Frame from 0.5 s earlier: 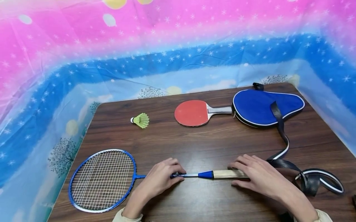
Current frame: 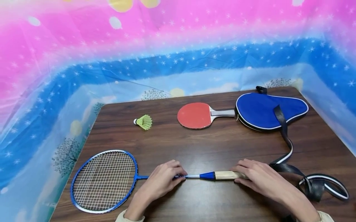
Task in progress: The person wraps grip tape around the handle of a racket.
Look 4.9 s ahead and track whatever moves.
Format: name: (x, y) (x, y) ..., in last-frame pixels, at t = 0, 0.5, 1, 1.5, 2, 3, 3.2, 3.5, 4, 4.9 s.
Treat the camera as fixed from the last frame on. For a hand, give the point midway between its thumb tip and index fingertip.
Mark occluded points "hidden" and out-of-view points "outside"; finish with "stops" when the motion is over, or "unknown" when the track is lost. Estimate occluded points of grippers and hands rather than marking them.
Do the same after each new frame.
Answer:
blue and white badminton racket: (145, 177) (143, 164) (147, 150) (142, 157) (140, 157) (137, 158) (138, 157) (136, 157) (139, 155) (132, 141)
black grip tape strip: (286, 168) (286, 168) (286, 168) (286, 168) (286, 168) (268, 164) (261, 162) (264, 157) (254, 160) (235, 160)
left hand: (183, 174) (180, 160) (182, 153) (180, 153) (176, 153) (176, 153) (176, 153) (176, 150) (178, 148) (184, 149)
right hand: (226, 173) (226, 161) (224, 151) (218, 154) (245, 126) (253, 116) (238, 128) (211, 144) (197, 149) (191, 150)

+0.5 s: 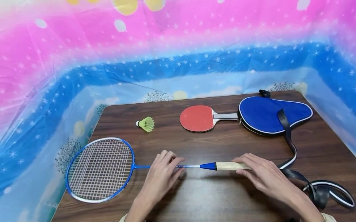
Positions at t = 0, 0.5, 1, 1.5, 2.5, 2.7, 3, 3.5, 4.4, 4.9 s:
blue and white badminton racket: (146, 166) (150, 153) (144, 159) (142, 159) (140, 160) (140, 159) (138, 159) (141, 157) (135, 143) (138, 139)
black grip tape strip: (290, 173) (290, 173) (290, 173) (290, 173) (279, 172) (275, 172) (275, 164) (263, 165) (252, 170) (250, 173)
left hand: (182, 162) (184, 156) (182, 155) (178, 156) (178, 156) (179, 155) (178, 153) (181, 151) (187, 152) (190, 153)
right hand: (228, 164) (227, 155) (221, 157) (249, 130) (257, 119) (241, 132) (214, 147) (199, 152) (193, 153) (194, 154)

